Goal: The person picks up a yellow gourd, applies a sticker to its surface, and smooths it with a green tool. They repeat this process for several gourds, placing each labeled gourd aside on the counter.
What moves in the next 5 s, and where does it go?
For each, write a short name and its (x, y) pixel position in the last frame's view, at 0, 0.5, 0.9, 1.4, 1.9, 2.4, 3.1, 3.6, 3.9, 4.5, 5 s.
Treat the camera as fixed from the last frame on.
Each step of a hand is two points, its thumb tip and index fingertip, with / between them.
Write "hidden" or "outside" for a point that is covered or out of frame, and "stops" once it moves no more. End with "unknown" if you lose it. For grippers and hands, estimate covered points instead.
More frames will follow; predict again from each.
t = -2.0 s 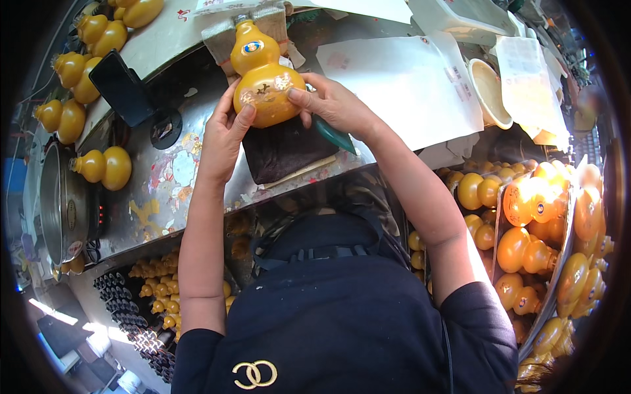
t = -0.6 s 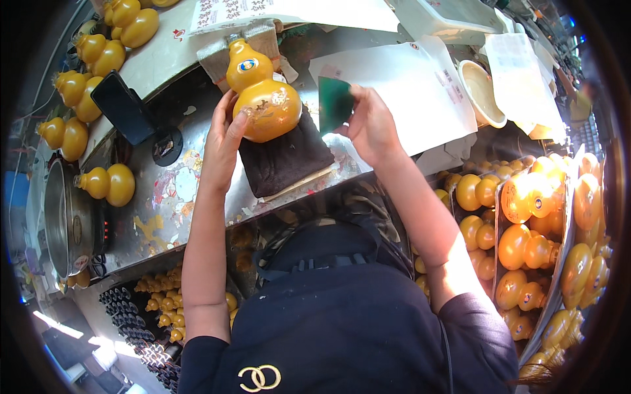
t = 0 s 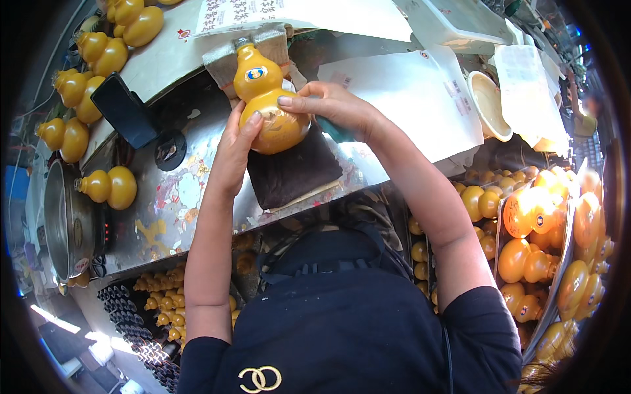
green plastic squeegee: (335, 130) (328, 136) (334, 148) (332, 140) (335, 148) (333, 147) (332, 145) (325, 124) (273, 158) (277, 90) (306, 102)
left hand: (255, 111)/(251, 99) (239, 112)/(246, 99) (258, 133)/(243, 101) (239, 106)/(252, 93) (236, 121)/(246, 102) (229, 115)/(250, 100) (270, 142)/(249, 96) (261, 141)/(250, 98) (248, 144)/(248, 100) (247, 116)/(243, 94) (246, 108)/(245, 94)
right hand: (282, 105)/(294, 108) (288, 94)/(296, 107) (292, 111)/(291, 104) (287, 89)/(285, 116) (296, 104)/(283, 106) (293, 102)/(287, 114) (291, 102)/(288, 111) (322, 100)/(313, 98) (297, 173)/(273, 170) (273, 87)/(272, 68) (305, 99)/(313, 89)

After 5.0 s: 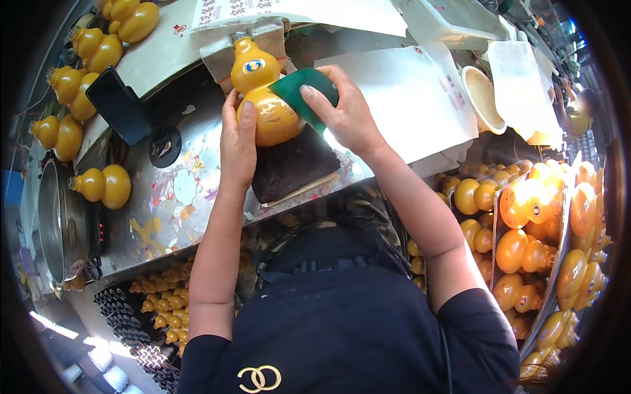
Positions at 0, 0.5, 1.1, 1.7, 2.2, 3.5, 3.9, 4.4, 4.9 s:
yellow gourd-shaped bottle: (263, 97) (259, 94) (265, 95) (267, 93) (261, 94) (270, 89) stops
green plastic squeegee: (304, 95) (310, 103) (278, 88) (280, 134) (311, 116) (326, 90) (273, 138) (289, 85) (287, 132)
left hand: (243, 101)/(242, 88) (232, 102)/(234, 86) (228, 107)/(239, 89) (231, 104)/(246, 86) (263, 128)/(237, 90) (242, 105)/(249, 88) (238, 105)/(249, 92) (245, 98)/(253, 88) (243, 94)/(257, 89)
right hand: (303, 91)/(310, 82) (306, 102)/(323, 88) (272, 91)/(270, 67) (302, 150)/(282, 147) (309, 120)/(321, 108) (321, 84)/(327, 74) (295, 159)/(271, 142) (282, 80)/(289, 64) (307, 149)/(285, 146)

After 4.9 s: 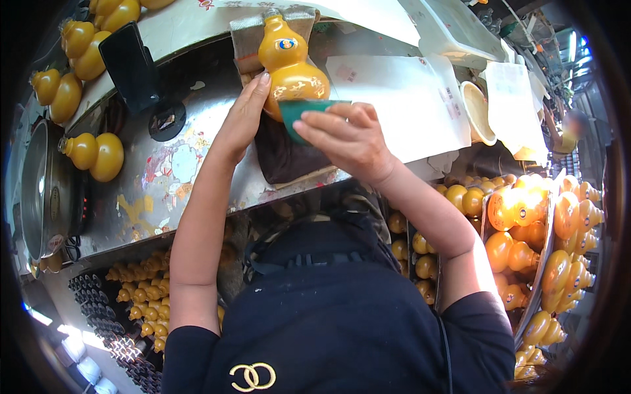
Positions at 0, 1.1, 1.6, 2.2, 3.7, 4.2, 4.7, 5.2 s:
yellow gourd-shaped bottle: (292, 73) (287, 75) (282, 75) (287, 74) (315, 84) outside outside outside
green plastic squeegee: (306, 116) (339, 87) (338, 81) (293, 117) (384, 85) outside outside outside
left hand: (264, 74)/(272, 74) (282, 93)/(267, 75) (279, 53)/(274, 54) (290, 53)/(268, 57) (283, 124)/(264, 51) outside outside unknown
right hand: (322, 135)/(304, 128) (342, 81)/(338, 80) (340, 76)/(339, 72) (306, 133)/(292, 114) (347, 22)/(349, 23) outside outside outside

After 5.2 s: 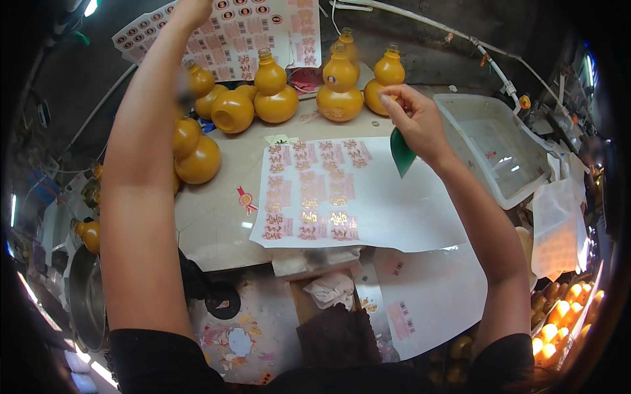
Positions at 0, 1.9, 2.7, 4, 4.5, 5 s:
green plastic squeegee: (401, 151) hidden hidden (388, 380) (378, 382) (384, 380)
yellow gourd-shaped bottle: (233, 109) (236, 146) (228, 171) (87, 286) (89, 298) (90, 303)
large sheet of red and oval decals: (232, 37) (209, 86) stops
left hand: outside (246, 146)/(217, 101) (202, 143)/(189, 139) (76, 279)/(70, 280) (87, 303)/(87, 300) (87, 292)/(83, 289)

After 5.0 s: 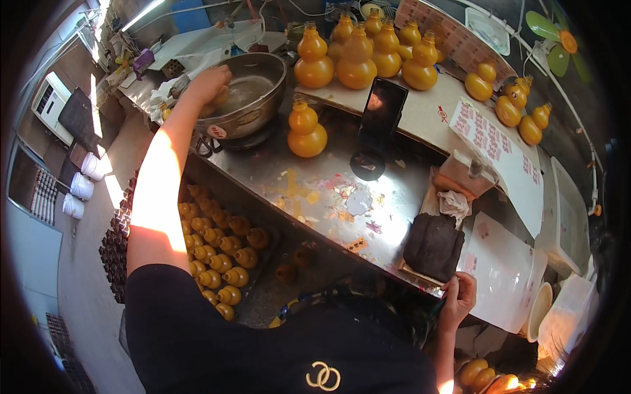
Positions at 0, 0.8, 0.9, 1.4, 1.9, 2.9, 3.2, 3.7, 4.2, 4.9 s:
green plastic squeegee: (436, 310) (441, 294) (446, 292) (450, 272) hidden hidden hidden (475, 252) (480, 242) (484, 225)
yellow gourd-shaped bottle: (217, 97) (400, 166) (433, 202) (454, 209) (457, 210) (456, 209) (456, 210) (451, 211) stops
left hand: (227, 85)/(224, 82) (419, 98)/(409, 94) (463, 147)/(455, 140) (433, 239)/(457, 209) (437, 236)/(459, 208) (437, 233)/(457, 204) (437, 236)/(457, 206) (428, 238)/(453, 207) stops
right hand: (455, 278)/(457, 274) (442, 254)/(467, 224) (440, 249)/(472, 211) (469, 228)/(473, 216) (467, 316)/(470, 300) (466, 306)/(471, 287) (464, 317)/(469, 298) (481, 231)/(484, 214) (486, 218)/(492, 208) (486, 202)/(495, 192)

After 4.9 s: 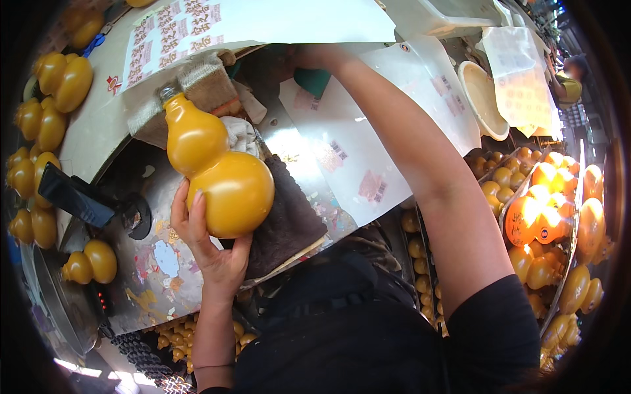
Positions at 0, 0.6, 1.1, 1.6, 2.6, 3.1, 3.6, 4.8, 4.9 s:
green plastic squeegee: (312, 81) (368, 133) (378, 251) (377, 263) (346, 302) (352, 293) (346, 280) (386, 228) (381, 229)
yellow gourd-shaped bottle: (217, 172) (219, 171) (210, 187) (210, 187) (210, 187) (210, 187) (210, 187) (220, 171) (220, 172)
clear sticker with gold characters: hidden (290, 101) (253, 224) (250, 234) (267, 280) (277, 278) (268, 269) (282, 182) (272, 189)
translucent sticker backing film: hidden hidden (249, 247) (229, 252) (225, 263) (231, 292) (231, 333) hidden hidden
left hand: (247, 218)/(199, 191) (253, 232)/(185, 187) (221, 240)/(219, 228) (199, 254)/(203, 242) (231, 275)/(223, 246) (205, 300)/(192, 288) (228, 342)/(220, 323) (248, 216)/(196, 172) (250, 215)/(195, 171)
right hand: (286, 59)/(285, 37) (302, 104)/(299, 91) (292, 229)/(285, 195) (295, 235)/(287, 211) (278, 273)/(277, 255) (279, 254)/(280, 239) (266, 254)/(263, 240) (312, 195)/(303, 180) (305, 197)/(294, 183)

